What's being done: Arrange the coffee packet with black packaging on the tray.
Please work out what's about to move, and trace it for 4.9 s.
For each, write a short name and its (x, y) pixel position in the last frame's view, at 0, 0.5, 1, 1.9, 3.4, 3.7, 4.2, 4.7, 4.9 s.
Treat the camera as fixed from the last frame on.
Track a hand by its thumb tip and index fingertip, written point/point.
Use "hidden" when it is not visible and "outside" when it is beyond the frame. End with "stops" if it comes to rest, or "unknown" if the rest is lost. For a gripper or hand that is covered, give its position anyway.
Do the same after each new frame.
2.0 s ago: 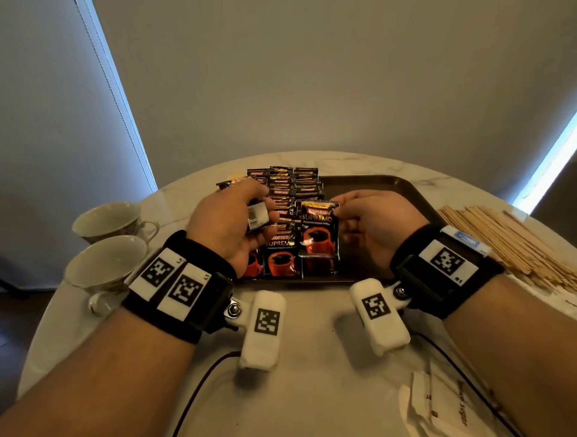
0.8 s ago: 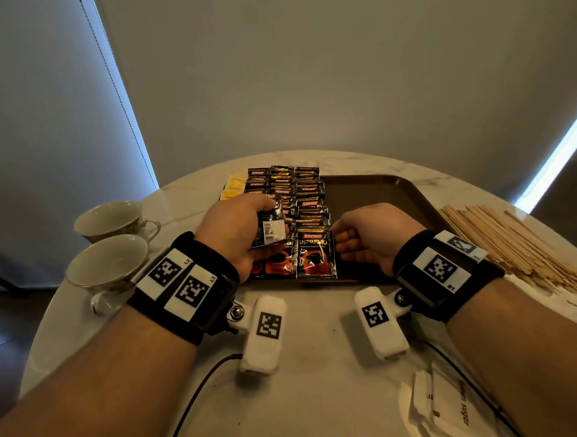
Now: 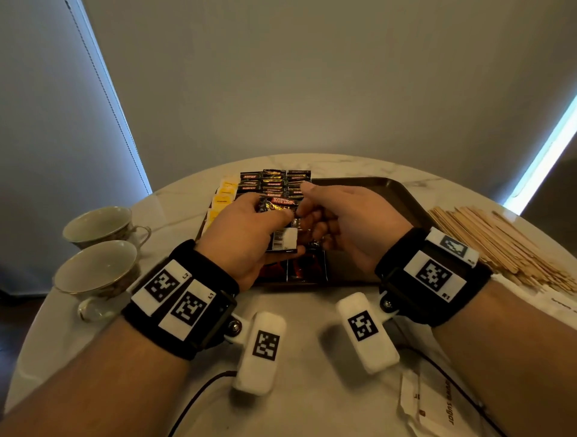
black coffee packet: (280, 226) (304, 211) (307, 204) (307, 257) stops
left hand: (290, 212)/(291, 201) (287, 233)/(298, 217) (295, 224)/(296, 172) (263, 223)/(267, 222) (212, 156)/(211, 178) (221, 159)/(219, 175) (229, 160)/(217, 177) (233, 162)/(229, 160) (291, 181)/(282, 190)
right hand: (302, 183)/(298, 210) (313, 194)/(310, 197) (321, 184)/(318, 183) (328, 247)/(332, 245) (325, 148)/(326, 174) (321, 151)/(322, 176) (316, 140)/(313, 165) (332, 145)/(327, 171) (339, 165)/(332, 187)

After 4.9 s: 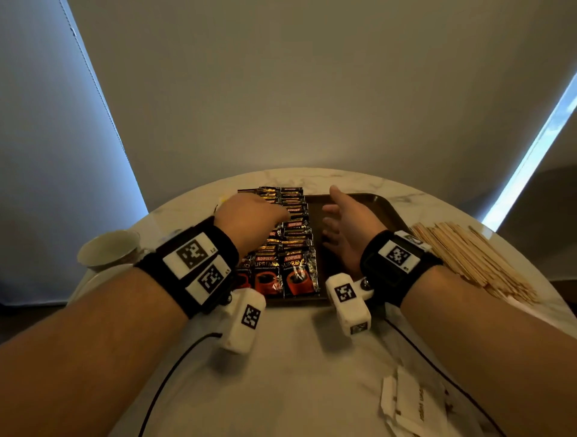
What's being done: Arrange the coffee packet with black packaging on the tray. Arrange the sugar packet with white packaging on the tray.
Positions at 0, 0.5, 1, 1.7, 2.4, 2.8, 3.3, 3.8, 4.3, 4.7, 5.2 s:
pile of white sugar packets: (428, 396) (428, 396) (428, 396) (428, 396) (439, 370) (339, 377) (361, 375) (347, 374) (316, 397) (333, 436) (335, 436)
left hand: (286, 208)/(277, 216) (297, 243)/(287, 248) (301, 247)/(297, 248) (438, 398)/(415, 336) outside/(423, 342) (298, 418)/(319, 327) (383, 435)/(370, 334) (299, 384)/(334, 335) (250, 399)/(278, 340) outside/(300, 357) (267, 334)/(269, 312)
right hand: (329, 190)/(323, 208) (318, 214)/(304, 238) (316, 218)/(302, 236) (457, 306)/(433, 277) (515, 428)/(458, 338) (369, 421)/(364, 352) (465, 330)/(468, 323) (402, 338)/(394, 328) (345, 361)/(308, 341) (372, 394)/(336, 391) (364, 316)/(340, 297)

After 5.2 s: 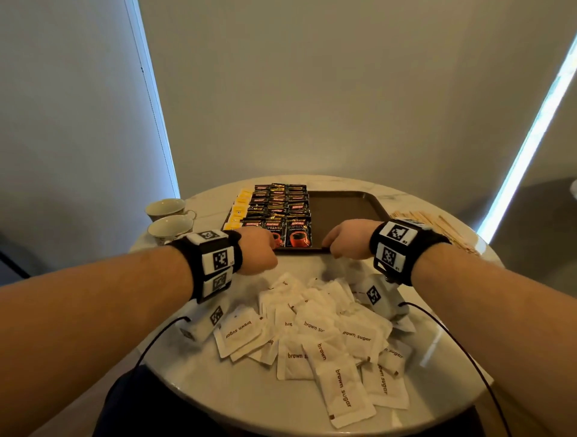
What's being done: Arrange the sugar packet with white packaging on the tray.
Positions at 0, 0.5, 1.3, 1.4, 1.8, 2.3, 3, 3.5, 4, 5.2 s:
dark brown tray: (310, 220) (314, 233) stops
pile of white sugar packets: (313, 332) (313, 332) (318, 346) (343, 350) (359, 349) (310, 328) stops
handful of white sugar packets: hidden hidden hidden (320, 276) (323, 261) (309, 206) (278, 174) (281, 171) (280, 170) (269, 162)
white sugar packet: hidden hidden hidden hidden hidden hidden hidden (299, 168) (301, 183) (292, 161)
left hand: (271, 258)/(273, 251) (261, 276)/(270, 266) (302, 322)/(312, 324) (321, 369)/(343, 368) (345, 372)/(362, 353) (324, 207)/(316, 190) (286, 179)/(287, 169) (292, 172)/(288, 165) (298, 169)/(287, 165) (283, 167)/(272, 154)
right hand: (338, 251)/(325, 245) (326, 277)/(333, 277) (310, 315)/(298, 294) (314, 300)/(303, 282) (326, 261)/(316, 247) (309, 207)/(303, 191) (296, 176)/(298, 170) (308, 163)/(305, 166) (302, 170)/(297, 173) (299, 167)/(299, 170)

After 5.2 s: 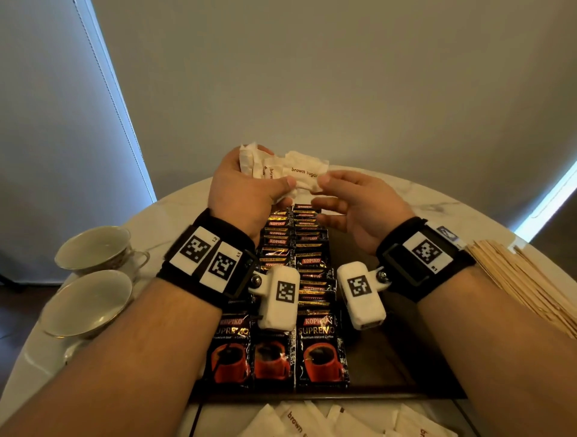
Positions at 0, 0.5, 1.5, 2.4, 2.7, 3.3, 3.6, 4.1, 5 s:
handful of white sugar packets: (269, 171) (244, 168) (263, 178) (273, 183) (273, 176) (267, 168) (258, 165) (255, 166) (286, 188)
white sugar packet: (307, 172) (340, 213) (335, 218) (338, 218) (338, 218) (338, 218) (338, 218) hidden hidden
white sugar packet: hidden hidden hidden (319, 184) (320, 183) (309, 178) (343, 209) (337, 218) (339, 223)
left hand: (292, 180)/(273, 159) (268, 172)/(246, 151) (277, 191)/(270, 165) (288, 198)/(280, 171) (302, 168)/(287, 162) (297, 183)/(270, 156) (287, 182)/(262, 157) (284, 180)/(259, 156) (296, 214)/(302, 177)
right hand: (317, 181)/(318, 183) (356, 225)/(355, 226) (346, 219)/(337, 224) (325, 172)/(325, 169) (315, 171)/(313, 164) (328, 171)/(324, 169) (361, 206)/(356, 202) (354, 216)/(352, 210) (319, 191)/(320, 193)

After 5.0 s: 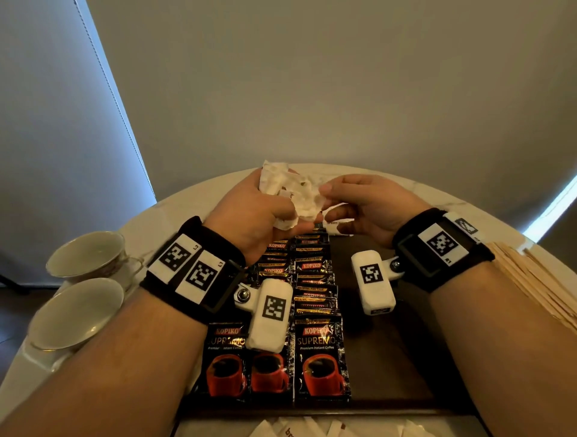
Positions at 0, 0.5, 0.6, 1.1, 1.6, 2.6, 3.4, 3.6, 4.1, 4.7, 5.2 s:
handful of white sugar packets: (284, 191) (265, 184) (265, 184) (265, 174) (262, 170) (251, 166) (265, 181) (276, 190) (275, 194) (267, 182) (263, 179)
white sugar packet: (310, 197) (318, 188) (321, 188) (322, 199) (309, 196) (343, 227) (332, 229) (331, 229) (340, 231) stops
white sugar packet: hidden hidden hidden hidden hidden hidden hidden (296, 192) (323, 191) (311, 199) (310, 199)
left hand: (294, 218)/(301, 179) (281, 192)/(274, 173) (284, 176)/(277, 170) (296, 179)/(282, 165) (295, 187)/(276, 160) (281, 178)/(264, 160) (281, 194)/(273, 172) (288, 205)/(287, 182) (295, 207)/(294, 182) (298, 193)/(287, 173) (298, 183)/(279, 169)
right hand: (318, 193)/(320, 195) (325, 173)/(334, 169) (322, 173)/(331, 167) (303, 193)/(308, 176) (303, 204)/(309, 187) (362, 227)/(355, 221) (338, 217)/(336, 227) (338, 215)/(333, 225) (324, 186)/(324, 185) (313, 200)/(315, 192) (322, 186)/(321, 180)

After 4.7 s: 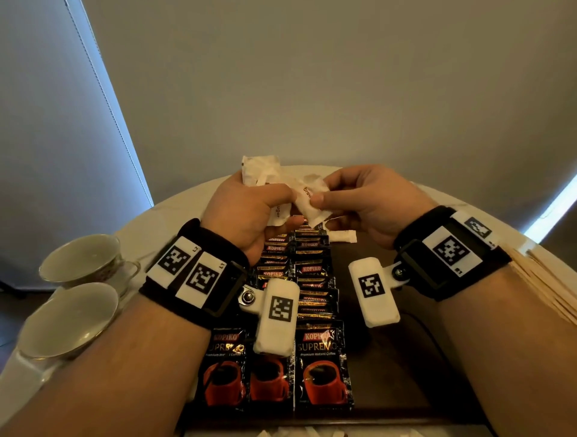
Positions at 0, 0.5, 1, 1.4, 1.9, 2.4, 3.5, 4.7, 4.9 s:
handful of white sugar packets: (266, 183) (262, 181) (258, 180) (251, 176) (251, 176) (270, 197) (268, 233) (255, 240) (253, 238)
white sugar packet: (311, 200) (310, 200) (312, 193) (344, 227) (342, 233) (336, 236) hidden hidden (340, 238)
white sugar packet: hidden hidden hidden hidden hidden hidden (304, 244) (294, 230) (329, 209)
left hand: (297, 194)/(286, 174) (297, 184)/(278, 170) (290, 181)/(277, 173) (281, 176)/(272, 171) (280, 177)/(272, 172) (282, 197)/(291, 197) (296, 222)/(295, 216) (282, 214)/(272, 216) (274, 212)/(272, 219)
right hand: (312, 201)/(314, 193) (321, 187)/(320, 181) (325, 187)/(325, 187) (364, 230)/(355, 226) (363, 233)/(356, 228) (344, 220)/(342, 227) (305, 228)/(314, 228) (309, 229)/(309, 231) (344, 215)/(350, 213)

